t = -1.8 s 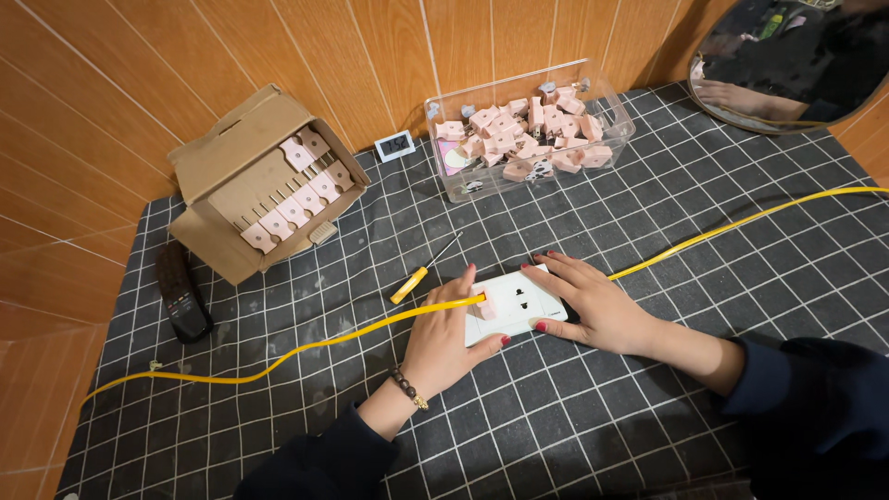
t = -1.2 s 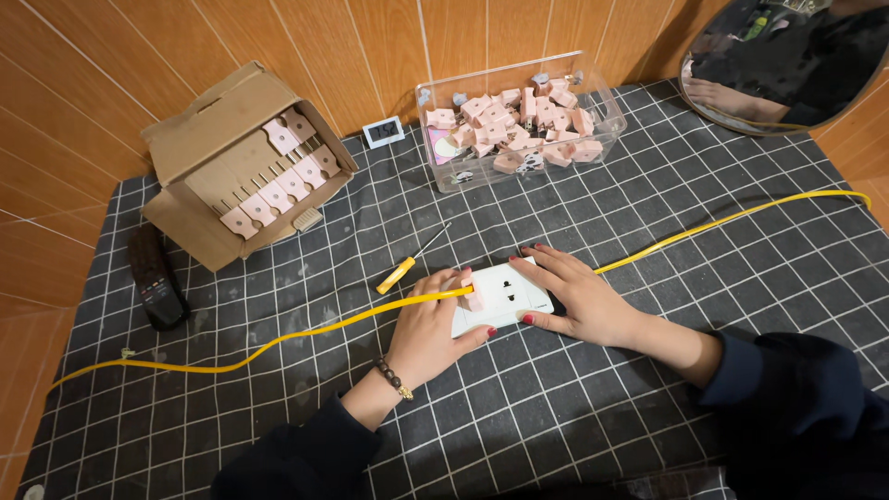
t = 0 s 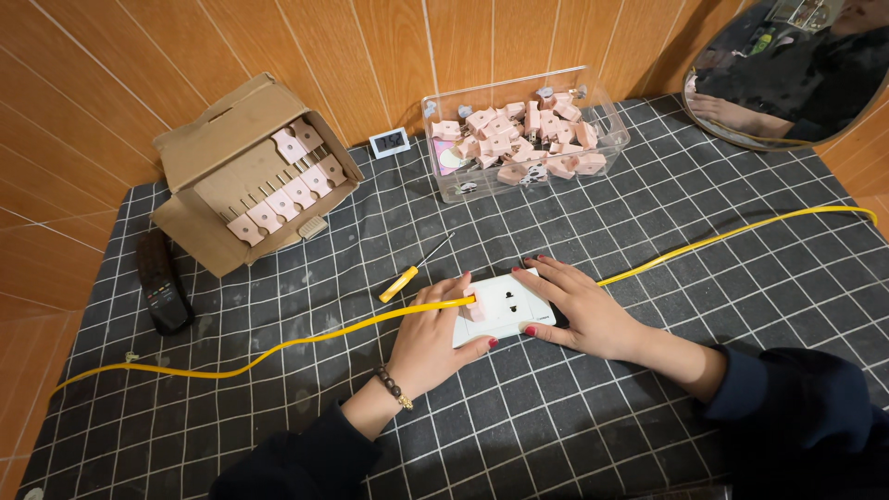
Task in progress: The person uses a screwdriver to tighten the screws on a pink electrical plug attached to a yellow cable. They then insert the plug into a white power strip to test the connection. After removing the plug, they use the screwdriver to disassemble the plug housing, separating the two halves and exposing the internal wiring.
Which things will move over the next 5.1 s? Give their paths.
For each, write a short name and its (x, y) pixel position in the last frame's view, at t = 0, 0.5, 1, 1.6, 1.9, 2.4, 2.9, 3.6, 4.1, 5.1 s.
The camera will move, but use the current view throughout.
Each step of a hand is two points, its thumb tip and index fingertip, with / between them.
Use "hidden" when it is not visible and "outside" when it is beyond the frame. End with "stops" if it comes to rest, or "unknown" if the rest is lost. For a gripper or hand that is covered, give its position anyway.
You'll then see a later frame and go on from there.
pink plug with yellow cable: (474, 306) (474, 306) (474, 306) (474, 306) (474, 306) (474, 306) (474, 306) (508, 300) stops
left hand: (493, 338)/(470, 276) (492, 336)/(465, 269) (488, 335)/(458, 266) (493, 341)/(470, 277) (487, 338)/(457, 266) (494, 340)/(471, 276) (492, 340)/(471, 278) (515, 307)/(515, 286) (514, 293)/(516, 268) (492, 336)/(481, 274)

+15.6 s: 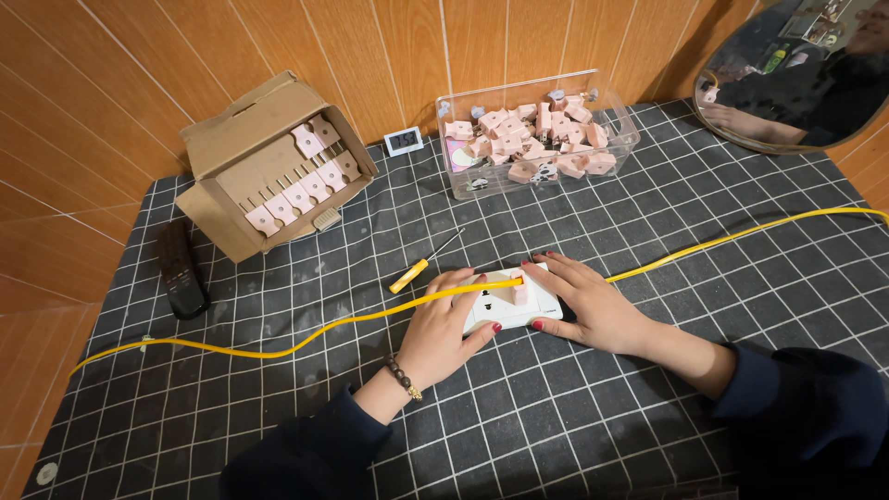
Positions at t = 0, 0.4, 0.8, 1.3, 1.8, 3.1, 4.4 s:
pink plug with yellow cable: (518, 289) (518, 289) (512, 310) (477, 284) (479, 287) (551, 271) (549, 273)
white power strip: (504, 299) (504, 299) (502, 307) (575, 233) (618, 215) stops
yellow-handled screwdriver: (425, 261) (425, 261) (425, 261) (425, 261) (425, 261) (425, 261) (485, 300)
left hand: (496, 325)/(485, 276) (497, 326)/(486, 277) (517, 365)/(540, 335) (493, 325)/(506, 286) (482, 320)/(492, 282) (496, 343)/(516, 338) (478, 310)/(488, 296)
right hand: (533, 324)/(525, 266) (533, 323)/(523, 264) (531, 343)/(522, 279) (573, 261)/(611, 210) (596, 243)/(613, 200) (564, 259)/(541, 255) (561, 268)/(537, 248)

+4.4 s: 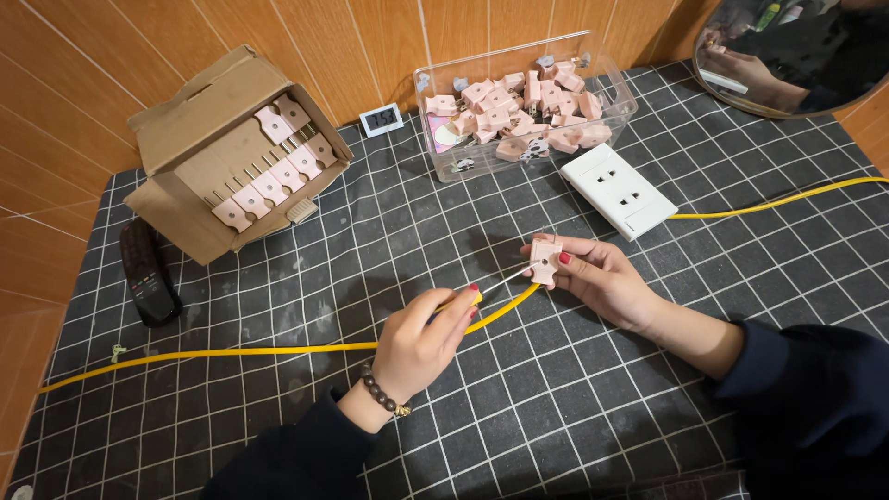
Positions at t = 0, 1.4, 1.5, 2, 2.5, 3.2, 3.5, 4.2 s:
right hand: (557, 257)/(531, 235) (563, 261)/(532, 236) (561, 262)/(531, 238) (558, 279)/(545, 243) (559, 258)/(536, 229) (565, 263)/(536, 236) (558, 266)/(543, 232) (552, 273)/(547, 230)

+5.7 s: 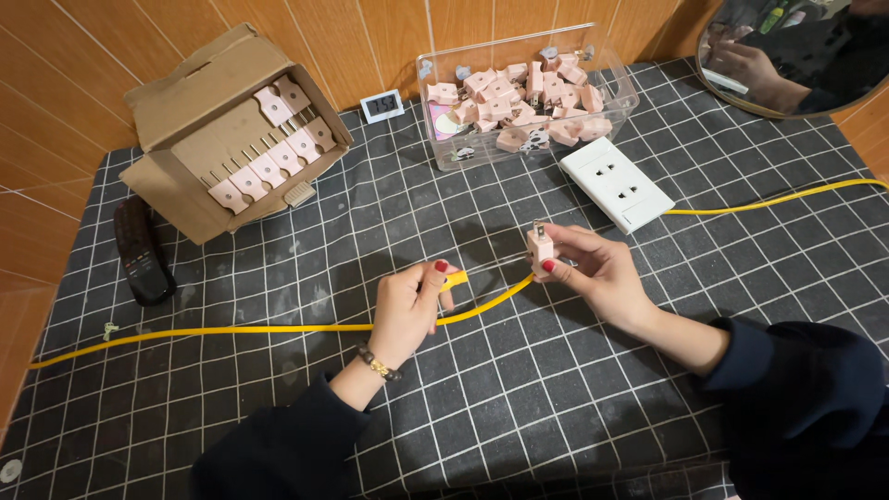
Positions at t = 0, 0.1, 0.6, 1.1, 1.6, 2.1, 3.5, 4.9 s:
left hand: (442, 264)/(457, 272) (453, 283)/(458, 243) (445, 267)/(456, 263) (438, 262)/(452, 271) (449, 283)/(460, 246) (444, 265)/(458, 270) (449, 272)/(461, 261) (446, 271)/(459, 271)

